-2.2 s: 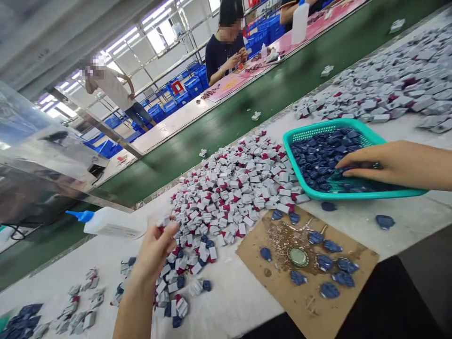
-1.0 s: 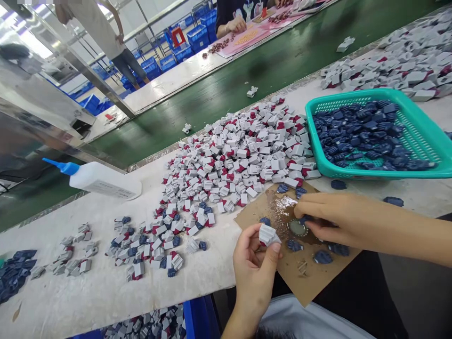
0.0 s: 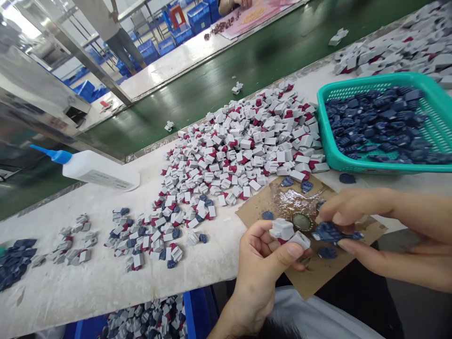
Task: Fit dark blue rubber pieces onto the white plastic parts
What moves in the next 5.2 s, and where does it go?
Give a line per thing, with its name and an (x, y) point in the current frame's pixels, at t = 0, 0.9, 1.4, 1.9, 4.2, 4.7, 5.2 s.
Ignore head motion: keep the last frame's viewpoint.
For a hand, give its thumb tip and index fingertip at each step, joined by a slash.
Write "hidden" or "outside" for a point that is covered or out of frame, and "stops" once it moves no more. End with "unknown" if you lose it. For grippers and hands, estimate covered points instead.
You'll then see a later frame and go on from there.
white plastic part: (288, 234) (292, 238) (288, 238) (284, 240) (65, 164) (54, 158) (32, 145)
dark blue rubber piece: (328, 232) (318, 240) (313, 244) hidden hidden hidden (8, 129)
left hand: (306, 242)/(290, 229) (316, 251)/(290, 235) (316, 263)/(286, 238) (301, 246)/(284, 241) (61, 153)/(70, 159) unknown

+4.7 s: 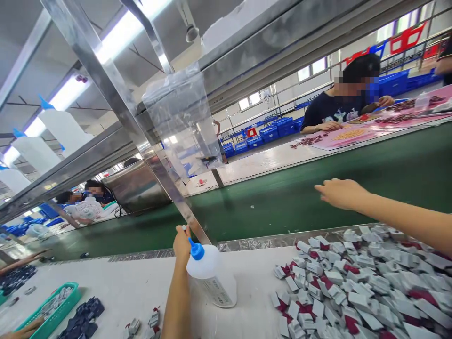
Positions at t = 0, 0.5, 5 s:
white plastic part: (190, 241) (216, 253) hidden
right hand: (313, 200)/(315, 197) (335, 204)/(338, 205) unknown

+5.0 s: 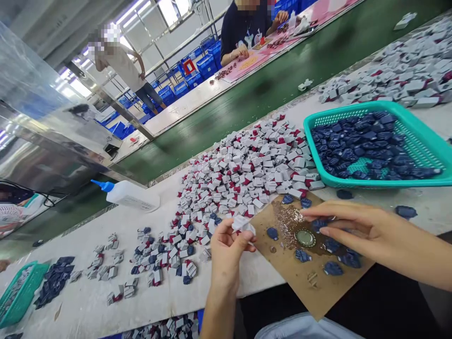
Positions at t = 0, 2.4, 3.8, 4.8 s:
white plastic part: (243, 226) (269, 247) (271, 241) (285, 246)
dark blue rubber piece: (320, 224) hidden (280, 233) (300, 252)
left hand: (255, 229)/(243, 220) (272, 245)/(272, 242) (284, 248)/(280, 247) (295, 247)/(301, 255)

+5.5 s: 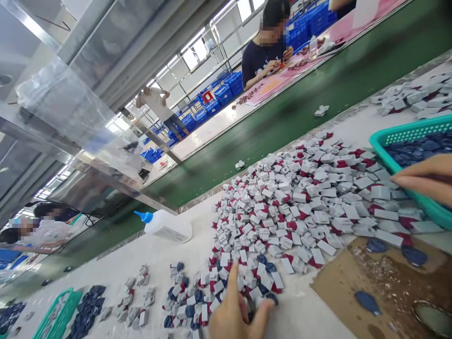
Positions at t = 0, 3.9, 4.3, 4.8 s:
left hand: (260, 294)/(231, 262) outside outside outside

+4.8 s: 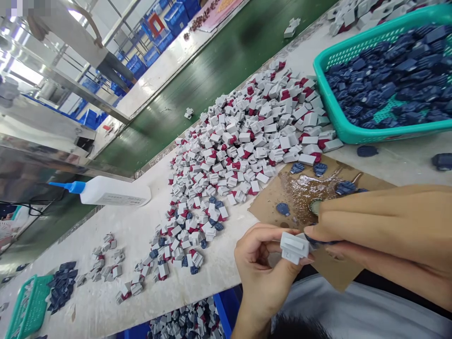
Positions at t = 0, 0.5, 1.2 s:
white plastic part: (295, 247) (291, 240) (292, 230)
left hand: (312, 249)/(296, 236) (311, 247)/(294, 236) (276, 226)/(298, 215)

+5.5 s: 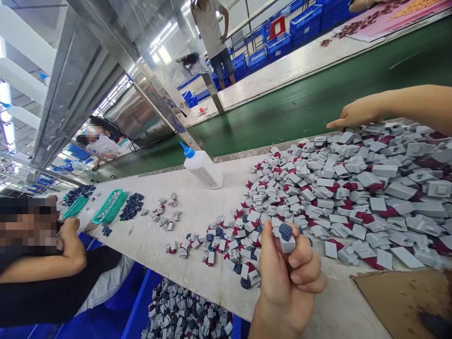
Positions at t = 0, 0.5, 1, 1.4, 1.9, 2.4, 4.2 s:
white plastic part: (284, 239) (289, 232) (359, 246) (260, 311) outside hidden hidden
dark blue rubber piece: (285, 231) (305, 236) (387, 260) hidden hidden hidden hidden
left hand: (276, 215)/(293, 236) (275, 203)/(302, 216) (316, 216)/(345, 234) (335, 264)/(359, 259) (197, 338)/outside (302, 338)/(295, 320) (420, 309)/(416, 329)

